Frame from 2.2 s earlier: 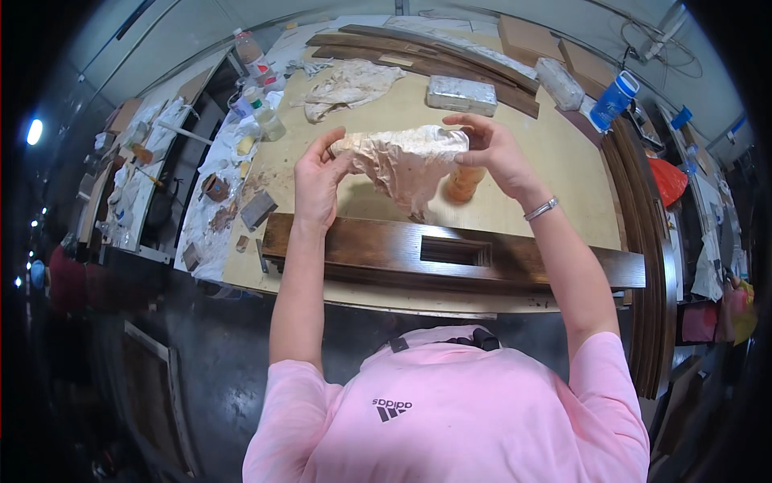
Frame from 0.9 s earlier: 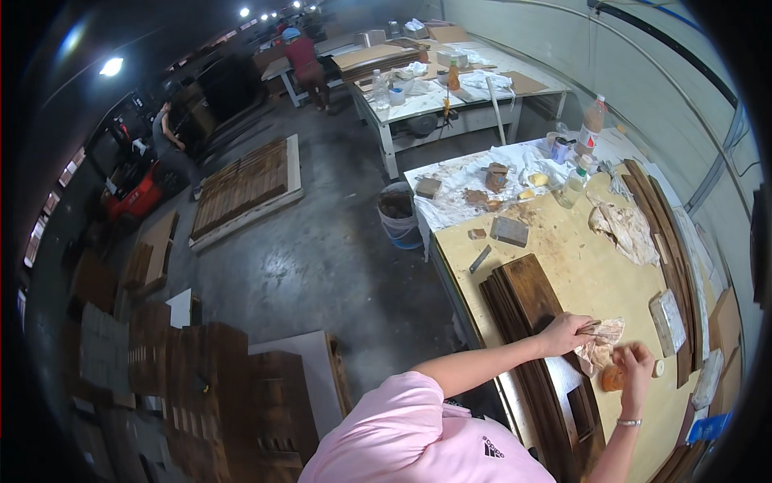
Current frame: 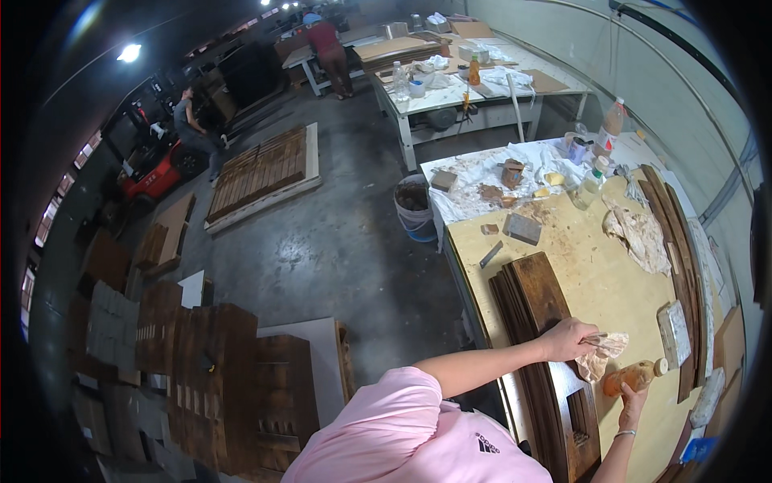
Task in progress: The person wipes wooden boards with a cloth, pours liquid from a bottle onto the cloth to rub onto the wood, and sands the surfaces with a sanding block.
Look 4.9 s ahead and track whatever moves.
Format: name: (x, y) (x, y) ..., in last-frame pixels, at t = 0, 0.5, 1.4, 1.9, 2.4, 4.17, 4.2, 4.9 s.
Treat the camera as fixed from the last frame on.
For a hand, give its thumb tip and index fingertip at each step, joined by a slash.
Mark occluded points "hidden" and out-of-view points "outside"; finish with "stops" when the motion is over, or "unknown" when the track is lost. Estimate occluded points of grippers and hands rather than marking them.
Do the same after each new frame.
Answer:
stained white wiping cloth: (602, 355) (600, 353) (608, 332) (606, 368) (606, 368) (587, 444) (584, 447) (594, 477)
plastic bottle of amber liquid: (632, 378) (645, 378) (645, 363) (642, 373) (649, 372) (586, 269) stops
left hand: (591, 349)/(590, 340) (590, 347)/(591, 338) (604, 325)/(604, 321) (614, 333)/(622, 339) (612, 336)/(620, 341) (577, 482)/(595, 478) outside outside
right hand: (623, 386)/(640, 368) (638, 385)/(656, 366) (625, 385)/(655, 357) (639, 396)/(651, 369) (650, 392)/(657, 371) outside outside outside

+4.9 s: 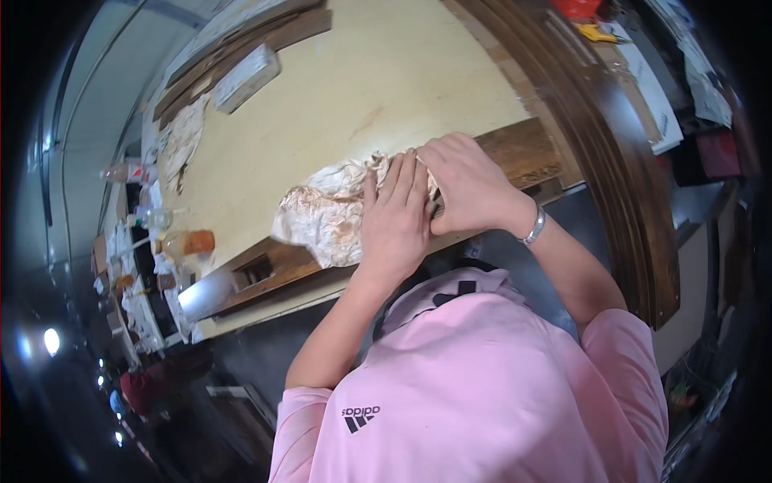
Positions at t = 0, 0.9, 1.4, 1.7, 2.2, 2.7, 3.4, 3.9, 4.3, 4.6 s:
stained white wiping cloth: (338, 209) (425, 148) (435, 164) (417, 177) (205, 308) (186, 343) (258, 304) (226, 300) (217, 286) (208, 294)
left hand: (417, 206)/(417, 162) (486, 169)/(506, 139) (482, 233)/(507, 192) (496, 228)/(515, 173) (198, 318)/(199, 302) (197, 313)/(193, 301) (292, 289)/(288, 273) (260, 276)/(254, 266) (237, 258)/(229, 245) (212, 258)/(201, 256)
right hand: (436, 220)/(421, 156) (515, 199)/(516, 114) (522, 194)/(514, 119) (536, 196)/(524, 126) (454, 224)/(414, 135) (340, 258)/(300, 208) (342, 254)/(300, 208) (359, 240)/(310, 198) (364, 232)/(315, 187) (368, 226)/(318, 183)

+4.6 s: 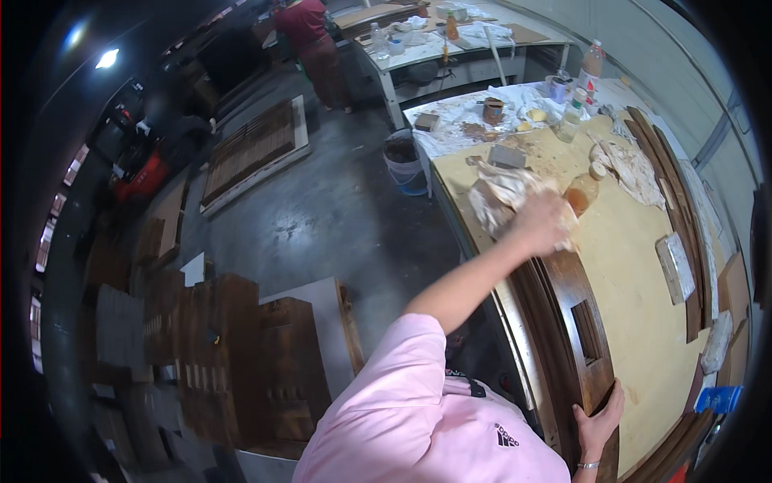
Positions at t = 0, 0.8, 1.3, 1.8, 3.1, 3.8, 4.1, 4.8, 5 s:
stained white wiping cloth: (513, 203) (571, 340) (604, 405) (597, 416) (542, 258) (506, 183) (510, 190) (502, 179) (517, 192)
left hand: (564, 233)/(561, 210) (579, 384)/(594, 379) (584, 455)/(609, 450) (568, 450)/(594, 457) (593, 288)/(616, 273) (554, 205)/(547, 179) (557, 213)/(550, 185) (551, 194)/(539, 168) (557, 218)/(550, 187)
right hand: (578, 413)/(619, 380) (573, 408)/(616, 382) (579, 464)/(620, 447) (574, 463)/(615, 446) (587, 429)/(634, 391) (576, 409)/(622, 380) (580, 414)/(622, 380) stops

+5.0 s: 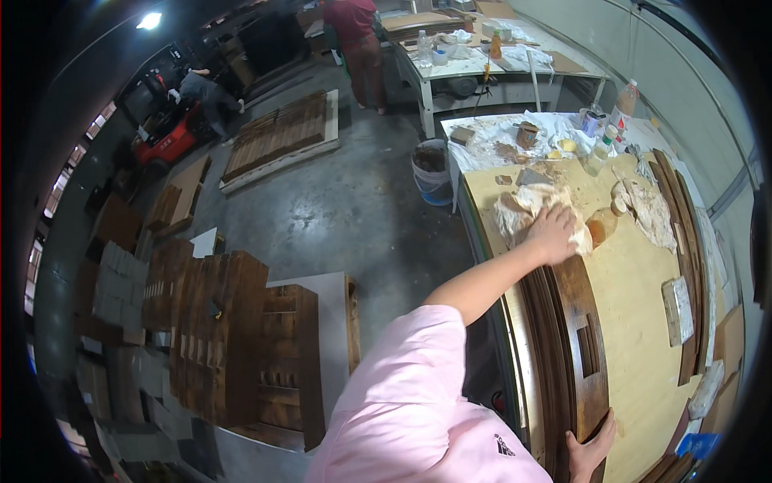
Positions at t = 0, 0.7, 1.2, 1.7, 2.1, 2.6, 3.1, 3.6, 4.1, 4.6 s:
stained white wiping cloth: (537, 215) (530, 188) (520, 194) (516, 305) (504, 279) (508, 280) (580, 369) (568, 390) (570, 384) (579, 440)
gray sanding block: (533, 178) (533, 178) (533, 178) (533, 178) (533, 178) (533, 178) (535, 173) (537, 168) (531, 209) (525, 207)
left hand: (572, 244)/(569, 215) (540, 206)/(541, 183) (517, 203)/(524, 187) (544, 250)/(545, 252) (536, 237)/(528, 249) (532, 238)/(527, 254) (561, 187)/(564, 179) (534, 179)/(548, 153) (529, 225)/(549, 200) (529, 234)/(538, 207)
right hand: (570, 440)/(613, 409) (563, 441)/(608, 412) (563, 436)/(607, 407) (563, 434)/(607, 409) (560, 435)/(607, 408) (563, 433)/(608, 404) (616, 359)/(626, 347) (589, 378)/(603, 376) (592, 372)/(604, 373) (597, 439)/(612, 434)

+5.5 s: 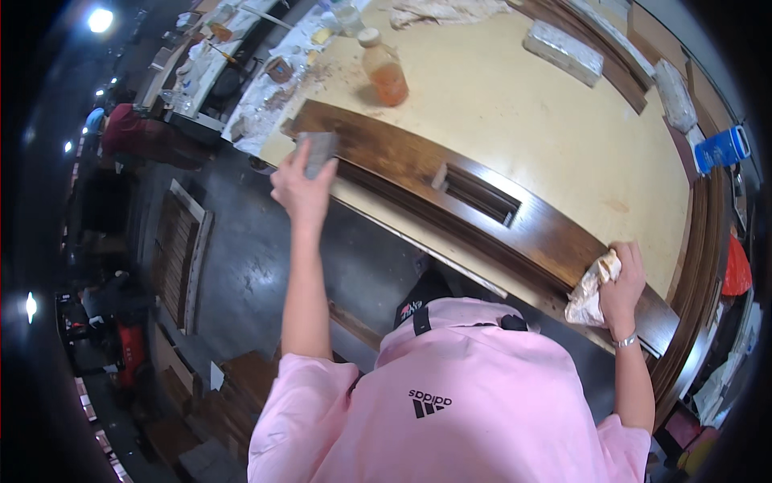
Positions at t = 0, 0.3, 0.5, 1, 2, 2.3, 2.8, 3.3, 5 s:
stained white wiping cloth: (592, 291) (599, 296) (604, 300) (607, 304) (606, 296) (603, 294) (572, 271) (544, 218) (530, 198)
gray sanding block: (317, 153) (287, 96) (350, 83) stops
small brown sandpaper piece: (287, 127) (285, 125) (283, 124) (279, 121) (307, 137) (408, 199) (522, 238) (606, 249) (565, 175)
left hand: (333, 165)/(308, 141) (298, 105)/(280, 89) (304, 90)/(297, 83) (282, 126)/(277, 118) (313, 143)/(305, 132) (410, 202)/(405, 181) (515, 246)/(516, 236) (580, 276)/(586, 249) (535, 182)/(553, 160)
right hand: (609, 263)/(613, 251) (614, 271)/(618, 259) (617, 272)/(623, 264) (618, 271)/(628, 267) (619, 266)/(624, 258) (617, 265)/(622, 256) (583, 261)/(595, 219) (622, 255)/(612, 235) (565, 193)/(573, 177)

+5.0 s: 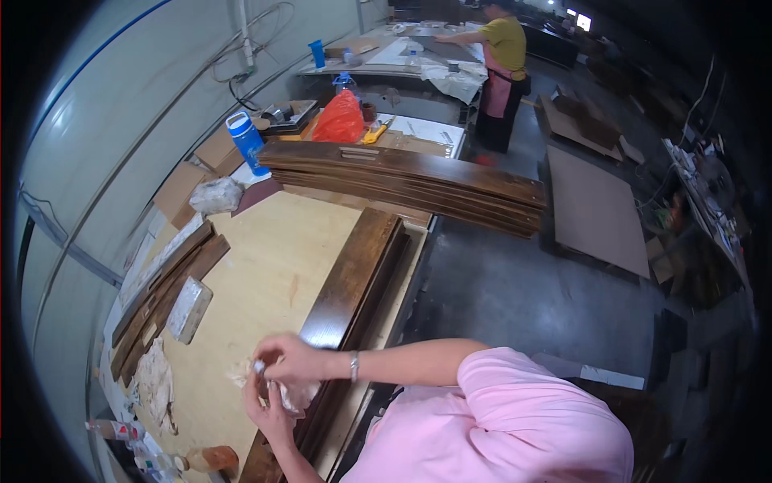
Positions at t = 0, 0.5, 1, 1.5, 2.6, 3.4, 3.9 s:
stained white wiping cloth: (283, 389) (279, 375) (285, 326) (309, 386) (361, 254) (371, 261) (304, 341)
left hand: (271, 385)/(253, 370) outside outside (248, 449)/(250, 453) (243, 472)/(247, 475) (241, 471)/(244, 473) (281, 423)/(241, 410)
right hand: (266, 375)/(257, 364) (296, 388)/(292, 375) (289, 304)/(285, 296) (306, 379)/(288, 372) (352, 257)/(343, 255) (345, 283)/(336, 285) (294, 332)/(283, 316)

